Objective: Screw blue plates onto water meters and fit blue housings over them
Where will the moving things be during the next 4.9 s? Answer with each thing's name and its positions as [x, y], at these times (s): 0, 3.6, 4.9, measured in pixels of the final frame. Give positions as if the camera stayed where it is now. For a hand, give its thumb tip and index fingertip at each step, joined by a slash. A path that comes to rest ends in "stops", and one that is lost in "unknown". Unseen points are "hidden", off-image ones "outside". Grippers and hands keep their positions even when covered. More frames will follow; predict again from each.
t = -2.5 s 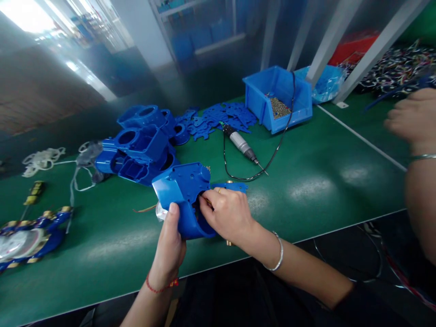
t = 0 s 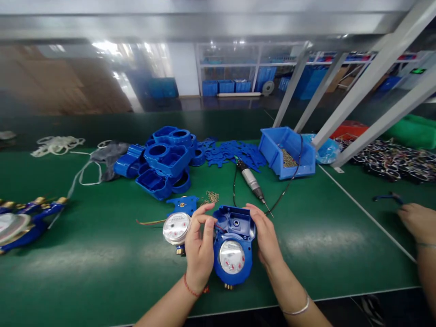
blue plastic meter housing: [234, 241] [324, 203] [324, 203]
water meter with white dial and blue plate: [177, 227] [230, 226] [228, 254]
left hand: [209, 218]/[216, 225] [232, 224]/[237, 215] [233, 265]/[219, 227]
right hand: [251, 211]/[247, 209] [234, 222]/[226, 215] [236, 258]/[231, 234]

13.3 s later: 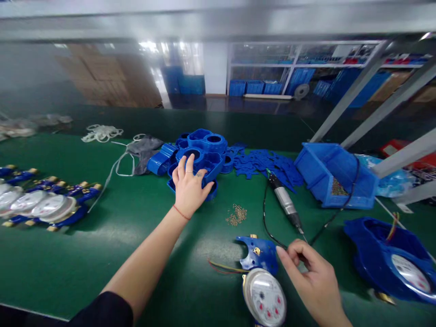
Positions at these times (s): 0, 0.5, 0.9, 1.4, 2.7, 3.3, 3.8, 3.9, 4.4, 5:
blue plastic meter housing: [198, 165] [184, 255] [168, 253] [163, 255] [208, 252] [208, 254] [218, 264] [226, 268] [272, 287] [267, 282]
left hand: [211, 183]/[206, 173] [115, 254]/[162, 230] [134, 282]/[155, 243] [139, 259]/[150, 250] [215, 257]/[210, 237] [213, 256]/[209, 236] [218, 277]/[218, 254] [230, 288]/[226, 264] outside/[278, 294] [255, 265]/[266, 256]
right hand: [281, 249]/[294, 268] [238, 270]/[245, 215] [218, 274]/[217, 264] [223, 275]/[218, 276] [232, 258]/[229, 261] [231, 261]/[230, 264] [239, 265]/[237, 251] [245, 267]/[244, 246] [285, 253]/[255, 233] [281, 249]/[255, 242]

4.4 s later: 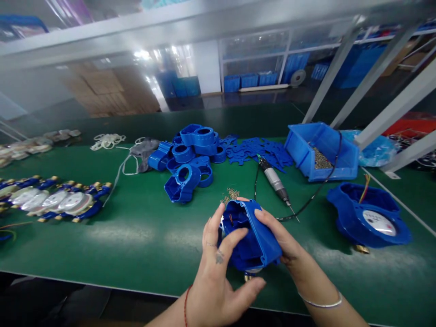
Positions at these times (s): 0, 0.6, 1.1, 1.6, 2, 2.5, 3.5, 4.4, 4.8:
water meter with white dial and blue plate: [252, 266] [252, 266] [252, 266] [252, 266] [250, 251] stops
blue plastic meter housing: [249, 236] [247, 235] [239, 235] [248, 237] [250, 237] [250, 240] [251, 234] [201, 213] [201, 218]
left hand: [254, 270]/[247, 234] [233, 219]/[242, 213] [233, 210]/[236, 217] [229, 217]/[234, 218] [230, 211]/[236, 213] [237, 217]/[229, 201] [269, 274]/[243, 210] [183, 208]/[198, 204] [189, 210]/[200, 208]
right hand: [255, 207]/[238, 202] [253, 206]/[238, 208] [273, 191]/[260, 191] [259, 213]/[258, 201] [266, 216]/[265, 208] [271, 224]/[270, 214] [285, 232]/[274, 211] [226, 229]/[223, 233] [229, 224]/[221, 209]

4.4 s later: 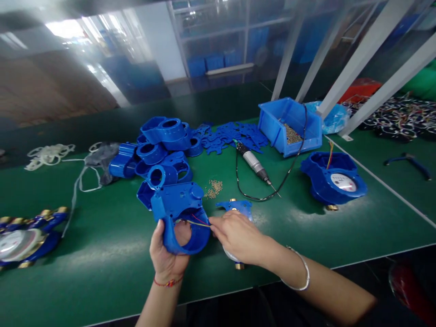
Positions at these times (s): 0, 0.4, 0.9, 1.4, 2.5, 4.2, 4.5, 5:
water meter with white dial and blue plate: [236, 249] [236, 249] [236, 249] [236, 249] [236, 249] [236, 249] [237, 231] [236, 233]
blue plastic meter housing: [182, 216] [183, 221] [183, 224] [184, 224] [212, 219] [235, 225] [240, 228] [237, 232]
left hand: [159, 217]/[177, 206] [166, 217]/[180, 211] [167, 221]/[177, 228] [170, 222]/[180, 218] [220, 232]/[188, 203] [209, 210]/[217, 214] [217, 206]/[222, 203] [217, 216]/[213, 205]
right hand: [212, 225]/[210, 229] [214, 220]/[203, 206] [199, 224]/[198, 227] [201, 220]/[203, 223] [227, 193]/[214, 195] [250, 199]/[246, 191] [255, 200]/[251, 197] [247, 200]/[243, 199]

